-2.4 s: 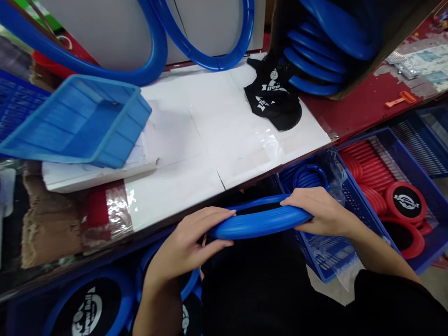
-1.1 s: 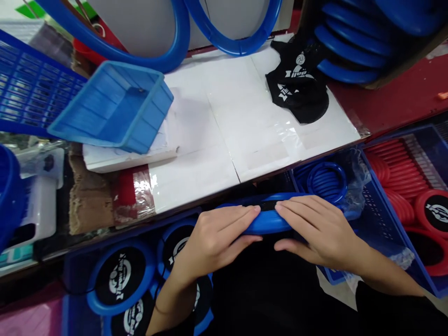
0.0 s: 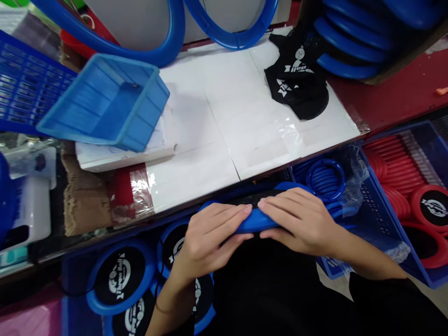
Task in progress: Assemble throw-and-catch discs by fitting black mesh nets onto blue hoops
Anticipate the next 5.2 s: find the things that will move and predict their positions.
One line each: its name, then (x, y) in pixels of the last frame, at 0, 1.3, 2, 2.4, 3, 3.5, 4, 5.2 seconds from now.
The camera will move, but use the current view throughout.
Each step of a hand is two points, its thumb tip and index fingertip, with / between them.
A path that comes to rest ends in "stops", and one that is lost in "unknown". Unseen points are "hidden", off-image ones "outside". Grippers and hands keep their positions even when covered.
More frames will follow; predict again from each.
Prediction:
blue hoop disc with black mesh: (255, 212) (259, 217) (261, 221) (264, 220) (259, 213) (273, 206) (271, 217) (272, 202)
left hand: (245, 233)/(252, 212) (248, 234)/(255, 213) (252, 246)/(254, 215) (254, 238)/(251, 217) (239, 227)/(237, 206) (263, 215)/(264, 197) (236, 254)/(236, 209) (235, 220)/(232, 201)
right hand: (268, 229)/(259, 204) (266, 235)/(267, 211) (283, 242)/(275, 212) (278, 237)/(278, 211) (288, 215)/(281, 195) (281, 213)/(278, 194) (308, 227)/(299, 198) (305, 206)/(303, 188)

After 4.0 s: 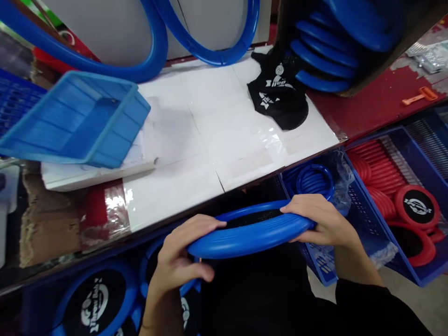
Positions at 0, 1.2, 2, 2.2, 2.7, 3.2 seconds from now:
blue hoop disc with black mesh: (251, 231) (255, 213) (256, 221) (257, 224) (250, 222) (251, 213)
left hand: (215, 273)/(215, 225) (218, 235)/(215, 214) (234, 244)/(232, 217) (235, 250)/(234, 224) (231, 240)/(229, 217) (231, 228)/(228, 214)
right hand: (288, 238)/(279, 209) (289, 215)/(286, 197) (288, 220)/(286, 203) (290, 224)/(287, 206) (276, 226)/(272, 212) (279, 210)/(278, 189)

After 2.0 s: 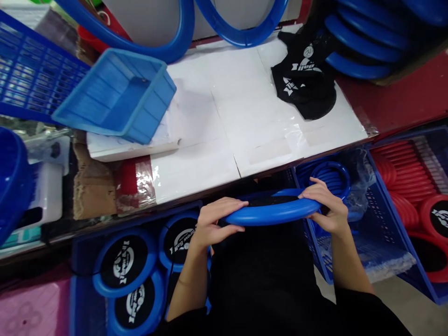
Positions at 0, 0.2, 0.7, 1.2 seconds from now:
blue hoop disc with black mesh: (270, 209) (271, 212) (264, 209) (264, 201)
left hand: (247, 227)/(247, 202) (248, 233)/(250, 208) (245, 223)/(246, 201) (245, 213)/(243, 198)
right hand: (302, 213)/(302, 195) (303, 217)/(302, 199) (289, 217)/(288, 202) (293, 202)/(294, 181)

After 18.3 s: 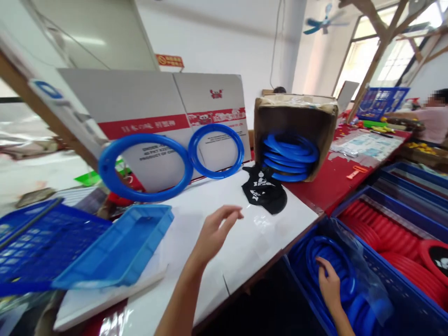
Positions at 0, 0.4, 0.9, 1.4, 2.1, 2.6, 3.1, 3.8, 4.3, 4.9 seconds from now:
blue plastic hoop: (146, 167) (146, 167) (146, 167) (173, 158) (239, 256) (238, 267) (246, 259) (229, 262) (227, 269) (227, 269)
black mesh net with white logo: (265, 193) (265, 193) (265, 193) (265, 193) (265, 193) (263, 194) (260, 190) (227, 194) (206, 212) (216, 215)
right hand: (319, 265)/(312, 260) (279, 164)/(277, 158) (183, 198)/(172, 189) (177, 195)/(175, 188) (273, 285)/(265, 279) (268, 195)/(269, 193) (266, 188)/(264, 188) (223, 177)/(222, 178) (207, 210)/(205, 213) (225, 189)/(209, 203)

